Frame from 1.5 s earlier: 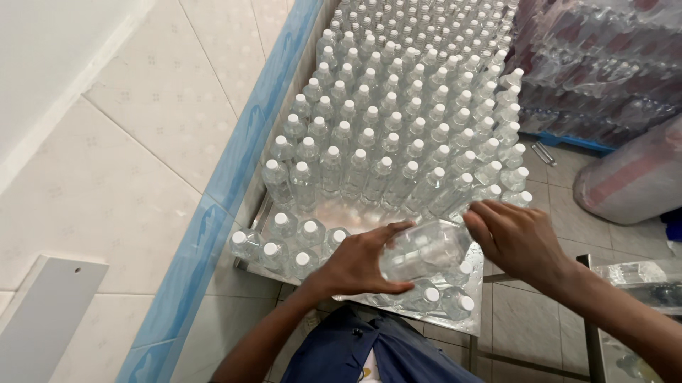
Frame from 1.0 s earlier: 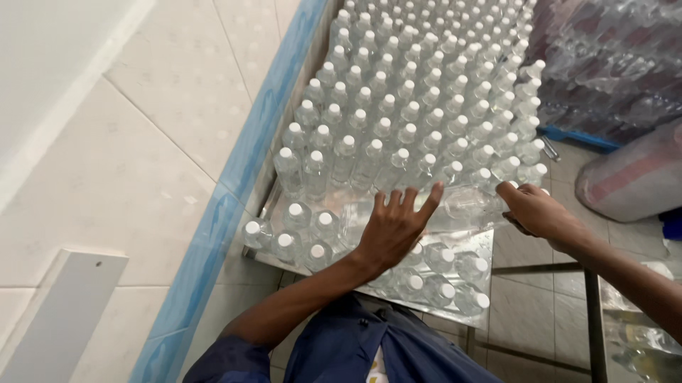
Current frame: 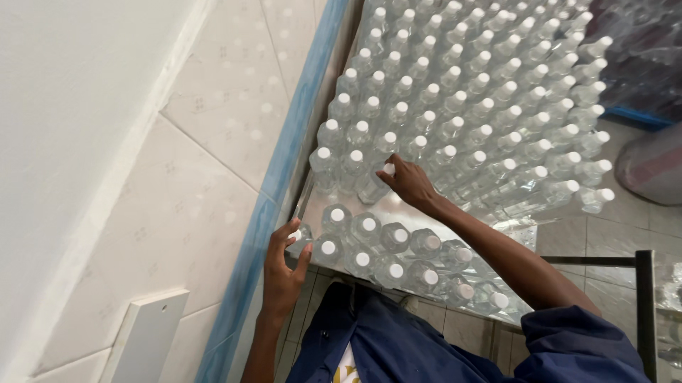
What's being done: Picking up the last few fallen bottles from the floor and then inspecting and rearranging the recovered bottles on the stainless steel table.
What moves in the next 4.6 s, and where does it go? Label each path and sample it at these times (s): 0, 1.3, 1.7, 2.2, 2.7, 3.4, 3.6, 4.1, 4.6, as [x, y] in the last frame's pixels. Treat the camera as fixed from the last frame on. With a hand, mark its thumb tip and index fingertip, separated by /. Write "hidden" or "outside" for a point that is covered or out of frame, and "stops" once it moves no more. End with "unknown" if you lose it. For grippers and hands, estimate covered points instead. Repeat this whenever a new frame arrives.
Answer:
clear water bottle with white cap: [336, 219] [439, 192] [437, 246] [438, 249] [439, 251] [442, 268] [439, 273] [469, 353] [483, 356]
left hand: [309, 247]/[298, 220] [426, 251]/[415, 172] [455, 251]/[441, 244] [459, 258]/[439, 249] [436, 291]/[430, 247] [429, 312]/[441, 257] [425, 312]/[438, 257] [414, 355]/[458, 345] [427, 344]/[472, 349]
right hand: [378, 175]/[388, 167] [483, 183]/[483, 157] [506, 183]/[483, 197] [504, 195]/[489, 181] [507, 218]/[501, 211] [504, 256]/[516, 244] [498, 252]/[518, 257] outside/[555, 364] outside/[580, 364]

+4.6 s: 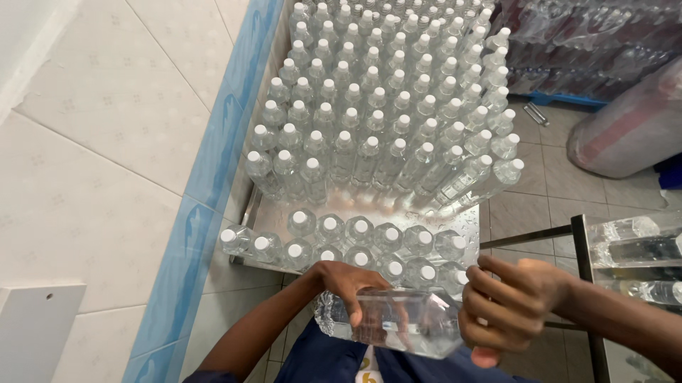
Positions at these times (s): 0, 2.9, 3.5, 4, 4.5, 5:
clear water bottle with white cap: [396, 319] [342, 175] stops
clear water bottle with white cap: [302, 223] [302, 223] [304, 212] [353, 215] [345, 200] [347, 206]
right hand: [474, 370]/[470, 309] [305, 231]/[307, 214] [303, 212]/[306, 198] [393, 212]/[372, 178] [457, 201]/[450, 171] [435, 197]/[432, 189]

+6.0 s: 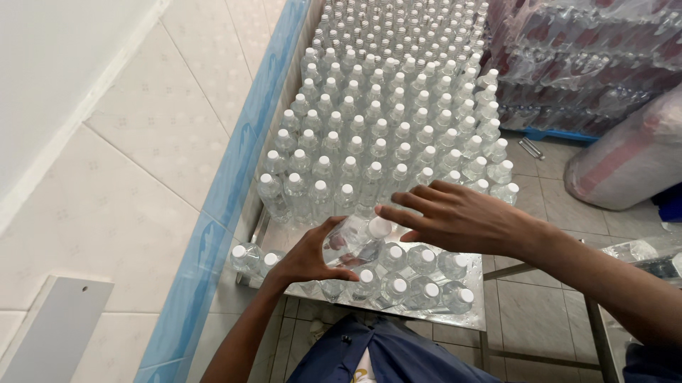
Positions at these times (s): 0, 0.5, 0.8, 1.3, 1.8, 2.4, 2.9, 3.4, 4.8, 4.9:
clear water bottle with white cap: [352, 242] [333, 219] [340, 222] [357, 238] [368, 256] [405, 273] [399, 293] [398, 241] [368, 213] [370, 211]
left hand: [362, 281]/[355, 218] [341, 240]/[327, 212] [341, 243]/[332, 219] [362, 275]/[355, 224] [371, 296]/[376, 238] [416, 311]/[409, 255] [409, 315]/[434, 279] [404, 261]/[412, 214] [276, 287]/[262, 266] [262, 286]/[249, 270]
right hand: [403, 241]/[380, 212] [433, 223]/[417, 200] [429, 224]/[418, 209] [394, 231]/[386, 209] [403, 230]/[426, 246] [449, 238]/[469, 266] [468, 256]/[471, 265] [458, 204]/[459, 220] [363, 208]/[374, 193] [364, 211]/[371, 189]

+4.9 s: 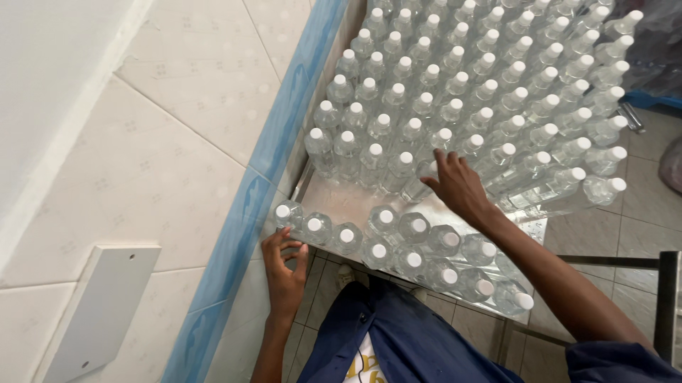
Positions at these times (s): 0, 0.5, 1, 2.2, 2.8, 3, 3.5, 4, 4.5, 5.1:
clear water bottle with white cap: [288, 216] [288, 216] [288, 209] [436, 259] [458, 314] [463, 278] [465, 325] [495, 335] [454, 235] [573, 189]
left hand: [303, 247]/[291, 229] [292, 246]/[263, 224] [303, 232]/[261, 200] [429, 291]/[440, 236] [451, 352]/[474, 297] [461, 313]/[469, 251] [466, 363]/[486, 300] [493, 367]/[508, 316] [462, 248]/[497, 221] [545, 239]/[557, 124]
right hand: [419, 180]/[432, 155] [278, 222]/[284, 199] [286, 211]/[289, 195] [487, 259]/[498, 249] [528, 344]/[536, 307] [524, 249]/[549, 288] [541, 345]/[553, 332] [569, 369]/[592, 337] [528, 233]/[527, 250] [611, 180]/[615, 163]

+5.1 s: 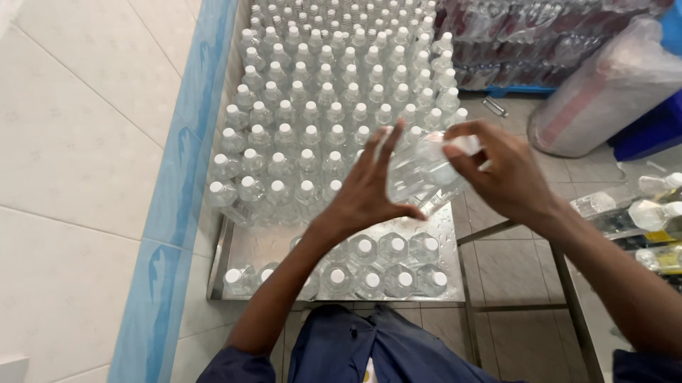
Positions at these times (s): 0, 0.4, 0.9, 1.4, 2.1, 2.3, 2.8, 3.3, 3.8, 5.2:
clear water bottle with white cap: [424, 170] [372, 201] [358, 200] stops
clear water bottle with white cap: [240, 280] [240, 280] [240, 280] [240, 280] [229, 277] [227, 261] [316, 255] [324, 259] [327, 257] [355, 276]
left hand: [424, 217]/[395, 124] [225, 266]/[180, 234] [225, 302]/[185, 282] [265, 302]/[216, 276] [262, 293]/[211, 259] [269, 294]/[222, 234] [335, 266]/[318, 236] [341, 268]/[318, 241] [339, 298]/[314, 236] [363, 308]/[347, 247]
right hand: [445, 155]/[448, 142] [371, 186]/[378, 180] [358, 190]/[364, 183] [294, 237]/[292, 218] [226, 271]/[228, 259] [237, 254]/[229, 240] [411, 203]/[411, 194] [418, 212]/[413, 209] [376, 235]/[360, 202] [386, 228]/[417, 247]

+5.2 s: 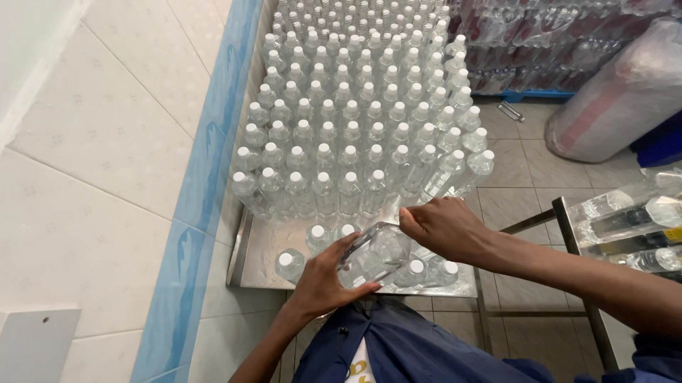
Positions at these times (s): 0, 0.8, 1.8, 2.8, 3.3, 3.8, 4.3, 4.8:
clear water bottle with white cap: [370, 259] [423, 264] [486, 183] [398, 197] stops
clear water bottle with white cap: [319, 237] [319, 237] [319, 237] [319, 237] [319, 237] [309, 237] [355, 220] [387, 238]
left hand: [377, 291]/[362, 234] [427, 297]/[418, 237] [472, 218]/[457, 157] [276, 289]/[237, 271] [289, 295]/[258, 262] [285, 282]/[246, 249] [362, 268]/[349, 192] [386, 274]/[387, 207]
right hand: [399, 216]/[429, 234] [464, 225]/[486, 243] [520, 178]/[511, 159] [395, 186]/[400, 180] [326, 247]/[322, 228] [311, 238]/[312, 227] [383, 210]/[368, 169] [423, 216]/[459, 237]

